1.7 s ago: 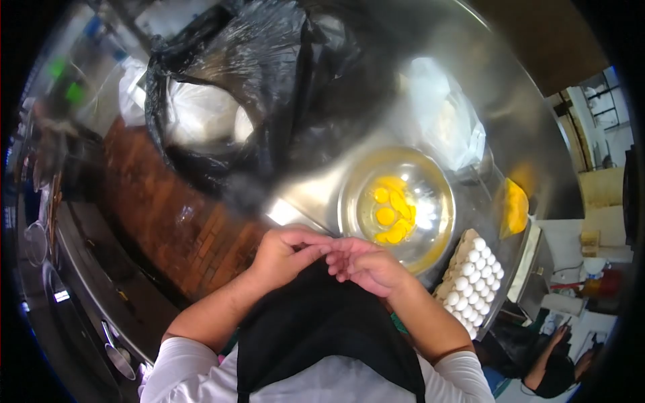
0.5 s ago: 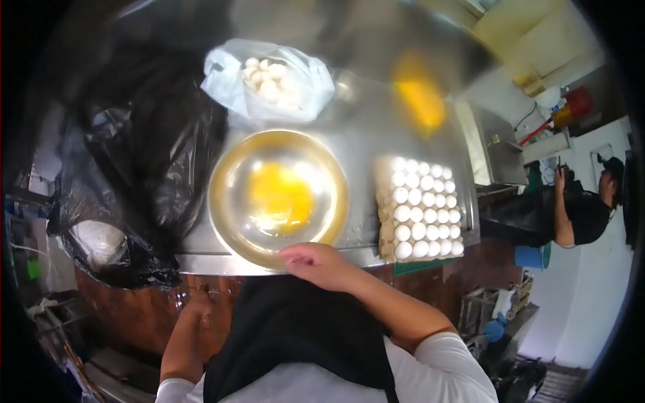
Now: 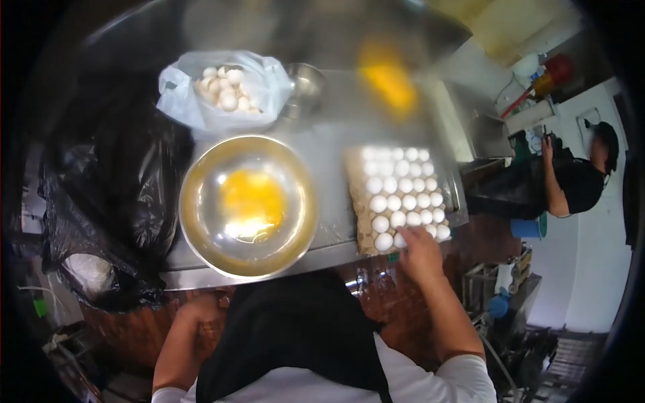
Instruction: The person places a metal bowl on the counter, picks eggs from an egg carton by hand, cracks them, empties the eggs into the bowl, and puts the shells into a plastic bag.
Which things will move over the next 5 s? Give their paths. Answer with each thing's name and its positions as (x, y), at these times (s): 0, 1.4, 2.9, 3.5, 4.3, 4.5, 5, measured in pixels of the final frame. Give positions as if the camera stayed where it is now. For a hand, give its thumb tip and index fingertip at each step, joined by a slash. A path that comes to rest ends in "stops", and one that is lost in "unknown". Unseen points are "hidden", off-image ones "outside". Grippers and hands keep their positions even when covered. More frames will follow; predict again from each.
white egg: (401, 240) (318, 241) (255, 207) (258, 161) hidden hidden hidden
white egg: (383, 242) (383, 242) (383, 242) (383, 242) (383, 242) (384, 242) (386, 228)
left hand: (224, 312)/(223, 295) (256, 280)/(257, 251) (247, 221)/(248, 202) (240, 254)/(220, 210) (231, 258)/(228, 228) (233, 256)/(231, 227) (233, 262)/(232, 234)
right hand: (406, 250)/(403, 232) (327, 242)/(317, 230) (256, 201)/(259, 202) (261, 150)/(249, 158) (385, 237)/(390, 223) (380, 249)/(392, 238) (397, 223)/(375, 230)

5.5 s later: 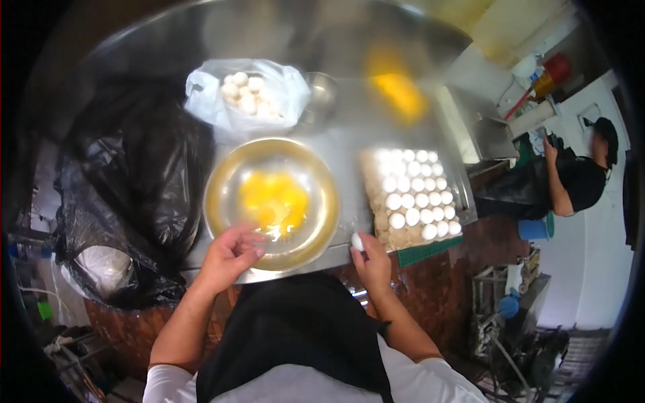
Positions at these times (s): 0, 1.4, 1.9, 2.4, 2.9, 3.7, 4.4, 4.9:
white egg: (358, 242) (277, 230) (288, 214) (273, 226) hidden hidden hidden hidden
white egg: (412, 217) (412, 217) (412, 217) (412, 217) (413, 217) (413, 218) (365, 232) (272, 263)
left hand: (259, 253)/(257, 225) (279, 237)/(277, 223) (248, 220)/(245, 205) (286, 237)/(274, 207) (257, 253)/(252, 240) (254, 247)/(251, 232) (249, 251)/(245, 237) (253, 242)/(269, 235)
right hand: (357, 247)/(365, 231) (290, 216)/(280, 225) (288, 215)/(295, 200) (284, 203)/(266, 214) (280, 80)/(292, 87) (415, 229)/(415, 210) (372, 225)/(359, 227) (274, 274)/(267, 239)

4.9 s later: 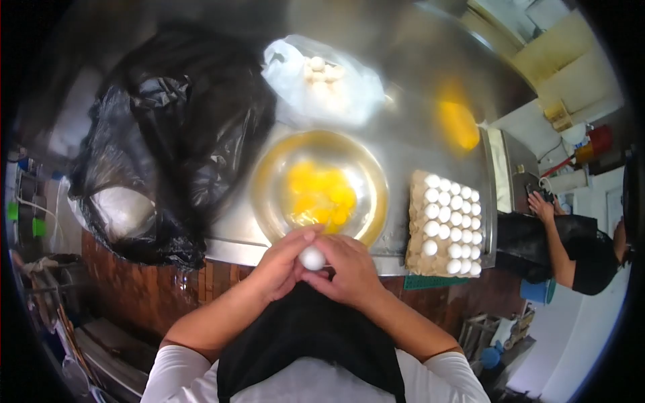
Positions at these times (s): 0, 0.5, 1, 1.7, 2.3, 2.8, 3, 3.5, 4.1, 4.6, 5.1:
white egg: (312, 258) (256, 266) (254, 263) (256, 266) (232, 270) (141, 307) (147, 308) (259, 258) (402, 262) (402, 250) (348, 226)
left hand: (305, 234)/(319, 230) (264, 251)/(277, 240) (263, 246)/(275, 238) (264, 248)/(275, 239) (240, 248)/(250, 236) (127, 286)/(138, 256) (139, 289)/(149, 264) (237, 226)/(272, 224) (315, 224)/(332, 224) (319, 239)/(327, 225) (341, 240)/(347, 214)
right hand: (315, 271)/(320, 235) (351, 227)/(337, 207) (343, 226)/(330, 207) (342, 241)/(342, 236) (319, 246)/(323, 263) (221, 320)/(220, 313) (227, 314)/(222, 307) (276, 270)/(273, 239) (390, 268)/(400, 253) (403, 250)/(394, 241) (362, 214)/(342, 215)

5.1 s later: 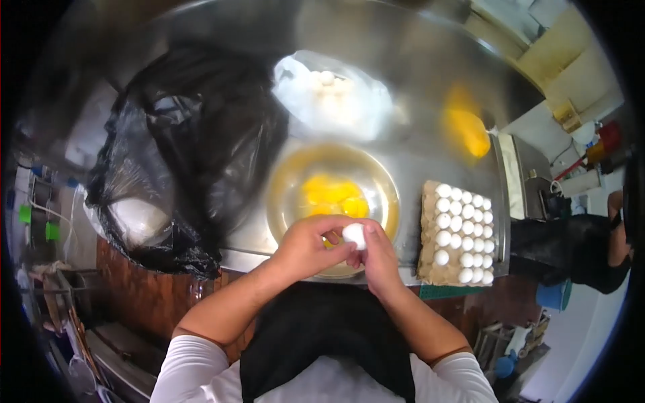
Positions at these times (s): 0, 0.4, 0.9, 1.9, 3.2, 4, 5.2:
white egg: (354, 237) (340, 230) (336, 230) (344, 212) hidden hidden hidden
white egg: (441, 257) (441, 257) (441, 257) (441, 257) (442, 257) (404, 260) (344, 233)
left hand: (350, 250)/(356, 225) (338, 241)/(340, 221) (334, 236)/(333, 221) (332, 226)/(329, 194) (292, 293)/(291, 280) (294, 294)/(295, 276) (344, 246)/(342, 230)
right hand: (371, 225)/(352, 226) (352, 220)/(338, 224) (346, 218)/(333, 226) (354, 200)/(338, 204) (444, 266)/(446, 249) (398, 271)/(409, 254) (356, 230)/(345, 231)

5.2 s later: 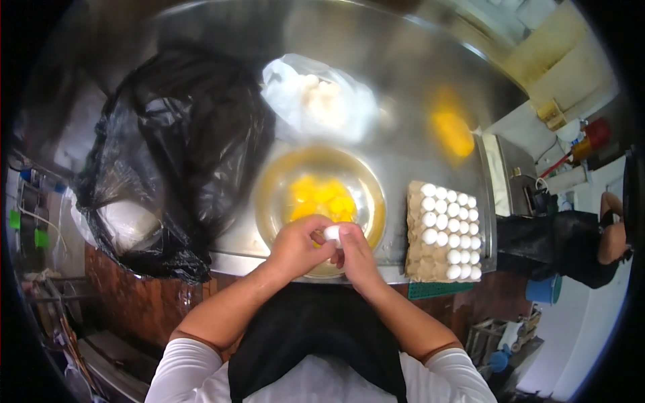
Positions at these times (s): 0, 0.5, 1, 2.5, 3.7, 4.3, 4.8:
white egg: (333, 233) (332, 221) (337, 215) hidden hidden hidden hidden
white egg: (441, 239) (441, 239) (441, 239) (441, 239) (441, 239) (424, 246) (388, 263)
left hand: (333, 245)/(331, 230) (328, 232)/(327, 218) (325, 223)/(330, 209) (297, 215)/(284, 190) (270, 211)/(281, 206) (286, 220)/(292, 213) (284, 220)/(290, 211)
right hand: (344, 229)/(334, 231) (341, 217)/(331, 220) (342, 211)/(334, 212) (368, 107)/(373, 104) (452, 235)/(453, 223) (433, 244)/(430, 238) (387, 269)/(399, 255)

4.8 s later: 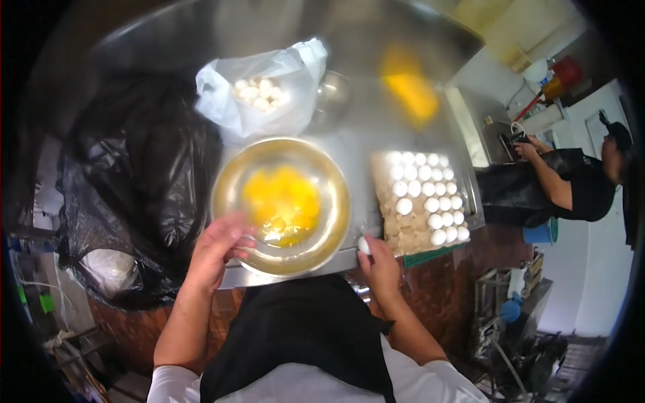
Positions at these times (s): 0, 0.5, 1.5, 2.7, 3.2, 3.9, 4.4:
white egg: (364, 245) (323, 231) (297, 216) hidden hidden hidden hidden
white egg: (404, 207) (404, 207) (404, 207) (404, 207) (404, 207) (370, 234) (363, 238)
left hand: (236, 229)/(244, 217) (300, 248)/(300, 220) (290, 223)/(293, 210) (242, 253)/(221, 219) (237, 244)/(228, 217) (245, 242)/(239, 219) (254, 241)/(248, 217)
right hand: (364, 251)/(373, 234) (341, 218)/(315, 225) (303, 202)/(293, 216) (364, 116)/(370, 105) (400, 208)/(410, 202) (375, 233)/(369, 229) (360, 247)/(364, 228)

